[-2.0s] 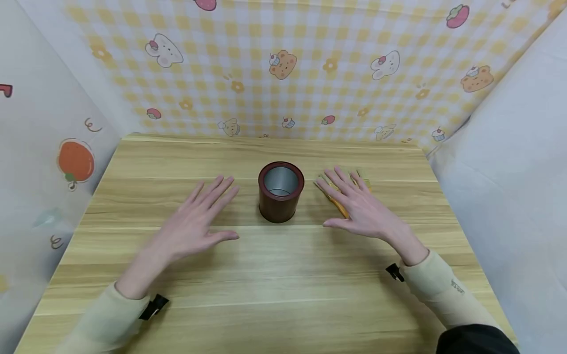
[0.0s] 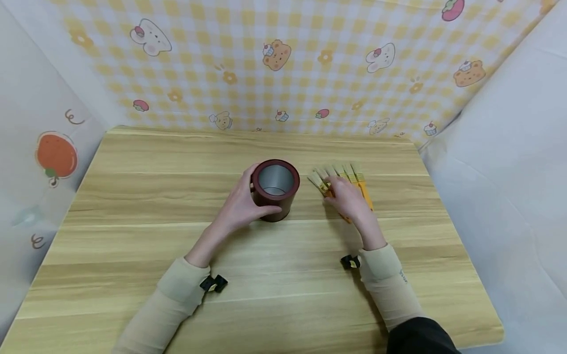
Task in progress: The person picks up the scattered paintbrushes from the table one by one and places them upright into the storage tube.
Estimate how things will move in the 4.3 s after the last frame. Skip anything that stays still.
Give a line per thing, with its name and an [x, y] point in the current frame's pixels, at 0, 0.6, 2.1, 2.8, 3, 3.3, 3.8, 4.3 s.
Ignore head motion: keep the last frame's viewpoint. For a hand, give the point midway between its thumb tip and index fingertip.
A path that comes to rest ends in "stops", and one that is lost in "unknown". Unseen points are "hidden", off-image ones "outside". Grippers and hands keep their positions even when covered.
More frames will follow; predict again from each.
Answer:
dark red cylindrical storage tube: [275, 192] [278, 200] [279, 208] stops
orange-handled paintbrush: [329, 200] [328, 202] [311, 167] [277, 201] stops
left hand: [269, 186] [272, 194] [273, 201] stops
right hand: [322, 190] [325, 196] [308, 163] [297, 170] [303, 165] [320, 158] [327, 174] [327, 184]

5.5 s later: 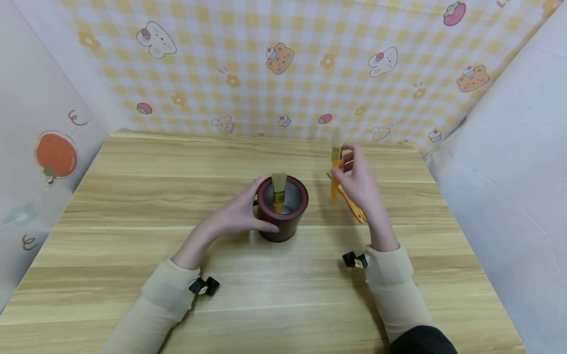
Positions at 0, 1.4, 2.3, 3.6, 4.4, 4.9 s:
orange-handled paintbrush: [336, 165] [299, 175] [287, 195] stops
orange-handled paintbrush: [347, 196] [347, 196] [347, 196] [345, 196] [339, 194] [341, 161]
right hand: [335, 159] [301, 171] [339, 150] [338, 184] [333, 183] [340, 155]

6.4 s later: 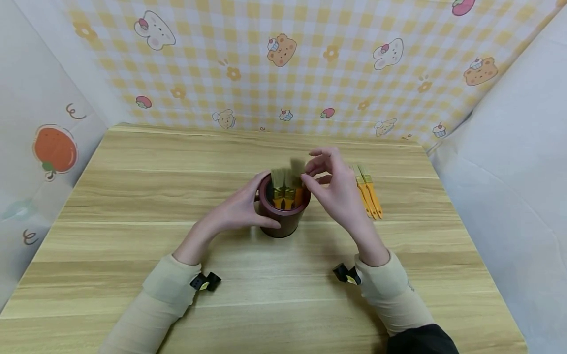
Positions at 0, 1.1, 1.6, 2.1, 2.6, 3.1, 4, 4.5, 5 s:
orange-handled paintbrush: [360, 194] [360, 194] [360, 194] [355, 191] [352, 192] [347, 183] [356, 143] [320, 159] [298, 190]
right hand: [304, 165] [352, 148] [352, 165] [350, 175] [348, 180] [345, 174] [353, 141] [319, 156] [306, 164]

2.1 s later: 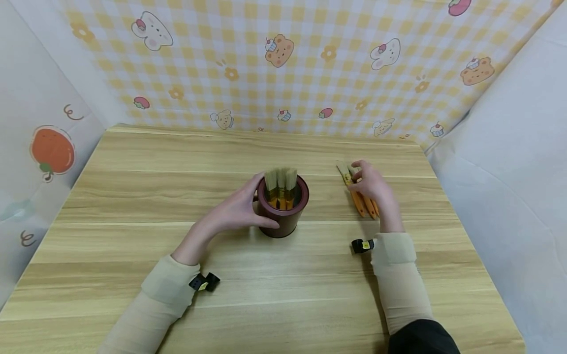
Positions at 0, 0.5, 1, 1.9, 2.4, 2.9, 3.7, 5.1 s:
orange-handled paintbrush: [353, 191] [350, 191] [344, 182] [350, 142] [316, 158] [295, 189] hidden hidden
right hand: [348, 175] [346, 180] [343, 174] [350, 141] [316, 156] [303, 164] [349, 142] [360, 179]

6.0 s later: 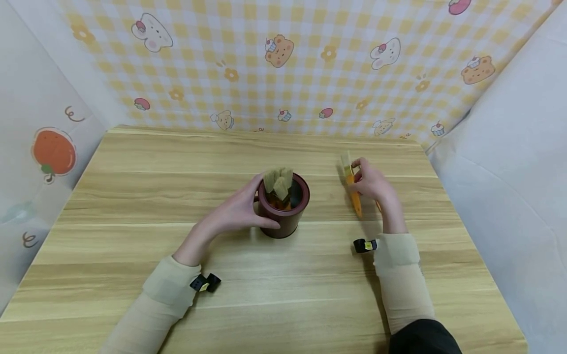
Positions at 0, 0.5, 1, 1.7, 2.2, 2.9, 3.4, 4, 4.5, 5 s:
orange-handled paintbrush: [352, 184] [346, 154] [339, 147] [311, 163] [294, 192] hidden hidden hidden hidden hidden
right hand: [349, 176] [345, 150] [336, 145] [311, 159] [304, 162] [346, 140] [371, 141] [374, 162] [371, 179] [368, 184]

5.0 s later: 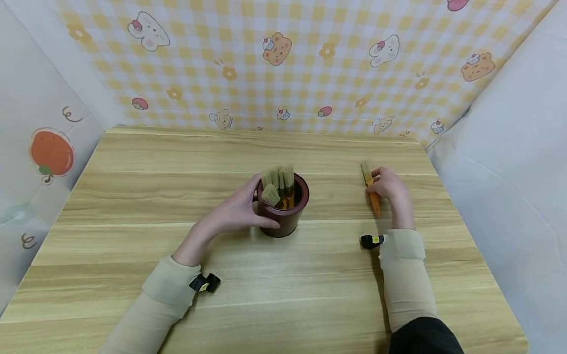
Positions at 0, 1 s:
orange-handled paintbrush: [371, 189] [350, 146]
right hand: [368, 182] [348, 143]

